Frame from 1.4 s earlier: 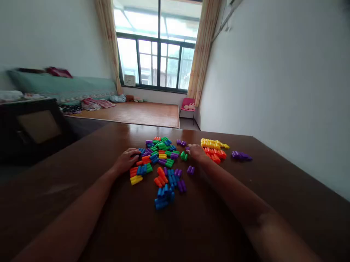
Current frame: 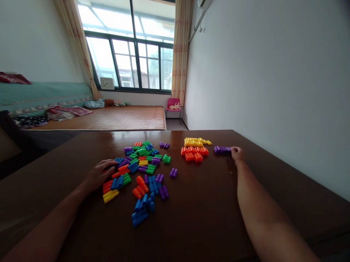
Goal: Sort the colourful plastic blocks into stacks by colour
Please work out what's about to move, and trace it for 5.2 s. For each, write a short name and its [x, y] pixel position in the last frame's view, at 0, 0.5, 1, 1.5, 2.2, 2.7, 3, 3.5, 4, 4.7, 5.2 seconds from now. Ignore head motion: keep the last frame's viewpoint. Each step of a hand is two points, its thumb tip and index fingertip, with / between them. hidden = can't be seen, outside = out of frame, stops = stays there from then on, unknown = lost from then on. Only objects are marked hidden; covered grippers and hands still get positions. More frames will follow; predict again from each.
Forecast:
purple plastic block: [173, 172] [173, 172] [199, 171] [225, 159] [222, 157] stops
purple plastic block: [166, 146] [166, 146] [166, 146] [166, 146] [166, 146] [166, 146] [163, 149] [162, 149] [226, 141] [227, 155] [226, 157]
left hand: [115, 168]/[117, 164] [116, 168]/[118, 165] [116, 168]/[118, 165] [116, 169]/[118, 165] [116, 169]/[119, 165] [115, 169]/[120, 165] [112, 169]/[119, 166] [111, 169]/[118, 167] [113, 168]/[117, 166] [113, 168]/[117, 167] [109, 159]/[113, 155]
right hand: [231, 147]/[232, 148] [196, 143]/[193, 142] [203, 175]/[196, 172] [227, 163]/[223, 159] [224, 158]/[224, 156] [165, 150]/[162, 148] [160, 149]/[159, 145] [160, 152]/[161, 149] [224, 143]/[226, 141] [223, 156]/[227, 155] [223, 149]/[228, 150]

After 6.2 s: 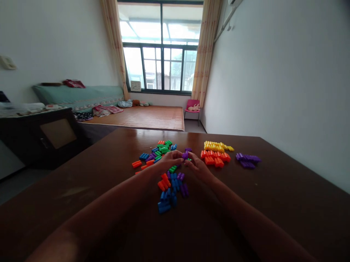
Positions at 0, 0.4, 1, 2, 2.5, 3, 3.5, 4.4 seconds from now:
purple plastic block: [185, 156] [231, 141] [250, 158] hidden hidden hidden hidden hidden
purple plastic block: [180, 176] [180, 176] [180, 176] [180, 180] [188, 164] stops
purple plastic block: [188, 150] [188, 150] [188, 150] [188, 150] [188, 150] [187, 151] [269, 164] [258, 168]
purple plastic block: [184, 189] [184, 189] [184, 189] [183, 194] [189, 175] stops
blue plastic block: [175, 182] [175, 182] [175, 182] [175, 188] [183, 169] stops
left hand: [185, 160]/[183, 158] [158, 149]/[158, 145] [130, 154]/[131, 151] [147, 159]/[148, 157] stops
right hand: [185, 162]/[184, 154] [231, 144]/[234, 142] [248, 154]/[251, 155] [177, 193]/[173, 179] [188, 163]/[187, 161] [183, 155]/[183, 151] [264, 163]/[272, 164] [202, 163]/[200, 162]

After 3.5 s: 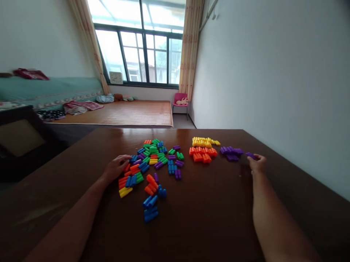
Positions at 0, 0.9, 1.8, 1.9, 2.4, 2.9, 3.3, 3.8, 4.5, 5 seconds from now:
purple plastic block: [179, 164] [179, 164] [246, 154] [244, 156] hidden hidden hidden hidden hidden hidden
purple plastic block: [251, 156] [242, 163] hidden hidden hidden hidden hidden hidden hidden hidden
purple plastic block: [178, 174] [178, 174] [178, 174] [178, 174] [178, 174] [183, 172] [183, 172] [178, 174] [240, 149] [232, 156]
blue plastic block: [172, 167] [172, 167] [172, 167] [172, 167] [172, 167] [178, 167] [173, 169] [167, 173] [155, 166] [155, 166]
left hand: [130, 161]/[133, 159] [132, 161]/[134, 159] [131, 161]/[133, 159] [131, 161]/[133, 159] [131, 161]/[134, 160] [132, 162]/[134, 160] [134, 156]/[136, 151] [162, 173]/[165, 171] [152, 166]/[152, 164] [152, 166]/[152, 163]
right hand: [247, 156]/[254, 156] [191, 162]/[189, 161] [248, 155]/[250, 157] [244, 157]/[247, 158] [239, 147]/[237, 142] [182, 175]/[181, 168] [181, 177]/[178, 168] [179, 177]/[175, 173] [239, 148]/[240, 148] [229, 154]/[234, 158]

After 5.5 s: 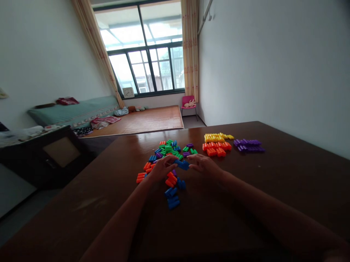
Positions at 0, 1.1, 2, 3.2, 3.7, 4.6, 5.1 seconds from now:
blue plastic block: [183, 164] [203, 172] stops
green plastic block: [180, 156] [180, 156] [189, 163] [213, 152] [245, 146] [262, 164] [262, 164]
purple plastic block: [176, 161] [176, 161] [185, 168] [178, 165] stops
orange plastic block: hidden [222, 153] [222, 153] [222, 153] [222, 153] [235, 156] [242, 158]
orange plastic block: hidden hidden [212, 153] [212, 153] [212, 153] [221, 152] [220, 153]
left hand: [178, 165]/[179, 160] [168, 161]/[169, 159] [182, 173]/[185, 174] [176, 166]/[178, 160] [174, 165]/[177, 163] stops
right hand: [191, 165]/[189, 158] [204, 166]/[203, 164] [190, 170]/[185, 166] [214, 156]/[213, 150] [246, 151]/[247, 146] [225, 151]/[227, 148] [244, 162]/[237, 157]

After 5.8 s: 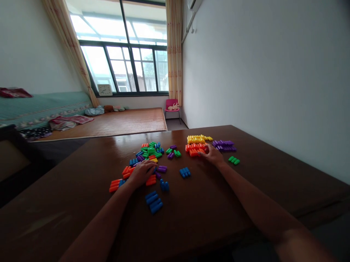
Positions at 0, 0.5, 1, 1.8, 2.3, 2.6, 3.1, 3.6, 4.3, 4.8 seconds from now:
green plastic block: hidden hidden hidden hidden hidden hidden [159, 155] [190, 157] [223, 157] [226, 158]
left hand: [156, 167]/[159, 167] [154, 165]/[157, 164] [150, 163]/[153, 161] [140, 159]/[143, 157] [135, 156]/[137, 153] [152, 153]/[153, 147] [158, 161]/[159, 153] [178, 166]/[180, 153] [130, 159]/[131, 156] [132, 160]/[134, 157]
right hand: [200, 153]/[205, 149] [220, 155]/[216, 151] [228, 160]/[230, 155] [233, 163]/[226, 154] [223, 152]/[222, 146] [214, 155]/[210, 152] [210, 156]/[208, 153] [187, 158]/[185, 150] [223, 160]/[219, 156] [220, 157]/[216, 149]

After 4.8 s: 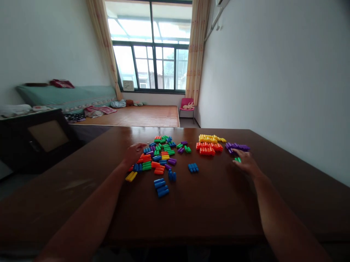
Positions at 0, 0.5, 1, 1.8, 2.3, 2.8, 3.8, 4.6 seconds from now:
green plastic block: [188, 149] [188, 149] [188, 149] [188, 149] [188, 149] [188, 149] [188, 149] [204, 146]
blue plastic block: hidden [171, 144] [171, 144] [173, 144] hidden hidden [186, 144] hidden
left hand: [145, 148]/[147, 146] [165, 146]/[166, 143] [167, 142]/[166, 140] [168, 145]/[173, 142] [170, 144]/[168, 143] [169, 146]/[166, 144] [174, 152]/[173, 155] [150, 146]/[155, 144]
right hand: [230, 158]/[227, 150] [211, 164]/[205, 162] [212, 163]/[208, 163] [213, 163]/[208, 163] [213, 163]/[209, 163] [213, 164]/[209, 163] [185, 141]/[184, 142] [205, 146]/[205, 144]

